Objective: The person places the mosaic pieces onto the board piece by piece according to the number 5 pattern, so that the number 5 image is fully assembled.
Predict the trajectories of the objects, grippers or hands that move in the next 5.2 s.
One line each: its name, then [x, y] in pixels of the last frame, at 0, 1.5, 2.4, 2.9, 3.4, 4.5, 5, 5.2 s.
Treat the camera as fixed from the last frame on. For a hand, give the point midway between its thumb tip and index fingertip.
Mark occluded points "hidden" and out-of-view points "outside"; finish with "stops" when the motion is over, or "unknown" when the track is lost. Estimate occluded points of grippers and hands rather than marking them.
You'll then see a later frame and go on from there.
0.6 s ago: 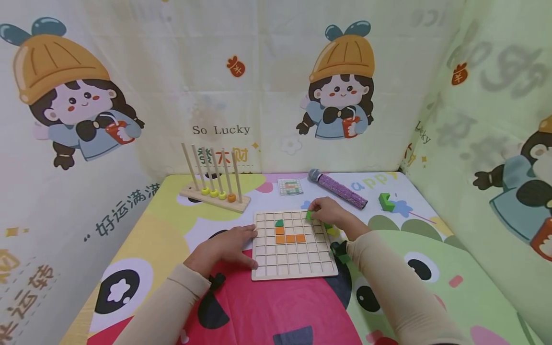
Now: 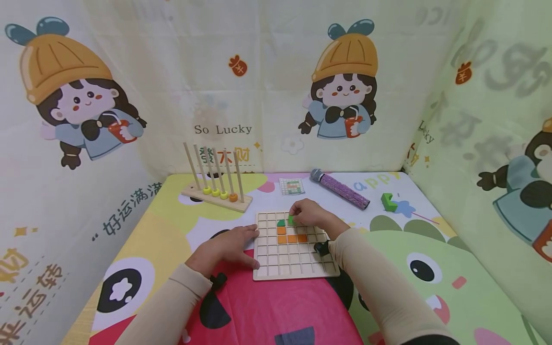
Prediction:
light green square tile: [328, 217] [328, 217] [328, 217] [328, 217] [328, 216] [299, 219] stops
right hand: [292, 220] [310, 214] [330, 220] [330, 219] [330, 217] [301, 219] stops

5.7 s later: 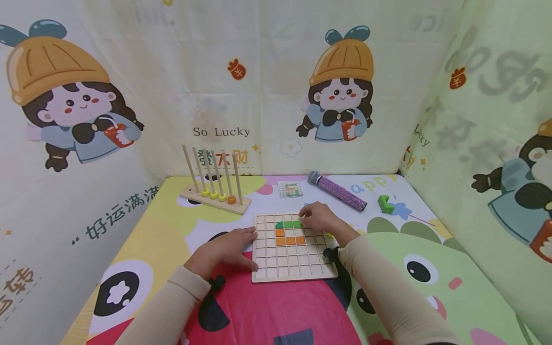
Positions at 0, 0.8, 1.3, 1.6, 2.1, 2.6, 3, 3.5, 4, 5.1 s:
light green square tile: [328, 227] [328, 227] [327, 227] [327, 228] [329, 228] [328, 222] [316, 223] [307, 224] stops
right hand: [301, 220] [324, 224] [329, 230] [330, 229] [330, 230] [330, 224] [317, 223] [309, 222] [308, 224] [327, 230]

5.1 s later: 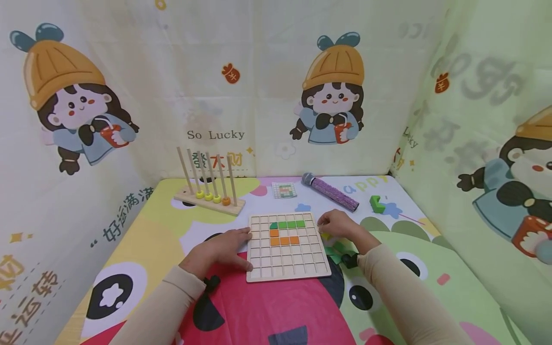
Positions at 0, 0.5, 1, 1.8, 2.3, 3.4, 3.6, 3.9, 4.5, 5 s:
yellow quarter-circle tile: [325, 236] [323, 234] [324, 234] [317, 235] [305, 236] [303, 239] stops
right hand: [319, 229] [324, 237] [325, 238] [319, 237] [306, 237] [303, 241] [303, 241] [309, 236] [335, 244] [338, 250]

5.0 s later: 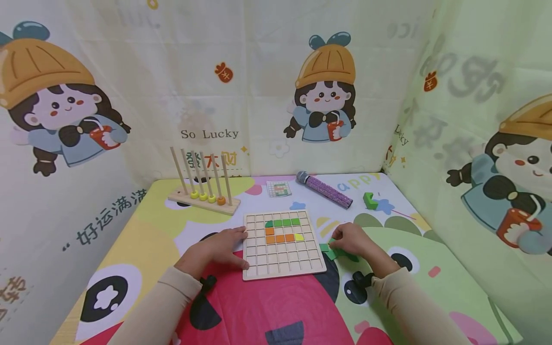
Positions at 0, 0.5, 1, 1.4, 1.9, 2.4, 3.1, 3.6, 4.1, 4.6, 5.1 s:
green square tile: [333, 242] [332, 241] [322, 238] [311, 241] [302, 245] stops
right hand: [333, 246] [332, 244] [324, 238] [312, 241] [303, 244] [301, 246] [307, 240] [322, 242] [322, 249] [325, 250] [326, 247]

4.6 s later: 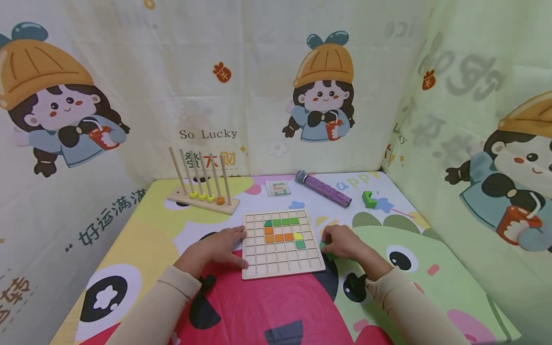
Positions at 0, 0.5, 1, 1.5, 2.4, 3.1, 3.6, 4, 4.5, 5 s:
green square tile: [324, 243] [324, 244] [316, 239] [302, 245] [302, 253] stops
right hand: [324, 249] [325, 246] [319, 240] [306, 245] [303, 254] [311, 251] [334, 248] [346, 253] [348, 253] [350, 251]

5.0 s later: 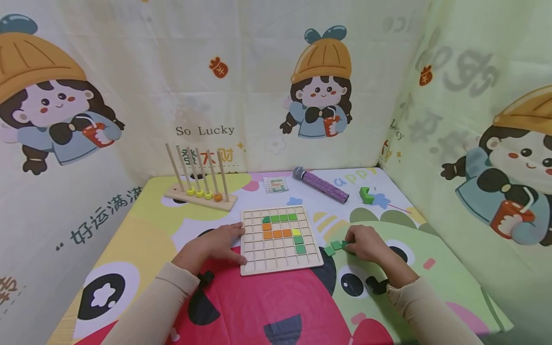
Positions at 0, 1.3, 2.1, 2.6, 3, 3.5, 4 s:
dark green quarter-circle tile: [346, 243] [302, 257] stops
right hand: [348, 248] [306, 258] [303, 260] [301, 259] [309, 251] [329, 247] [337, 249]

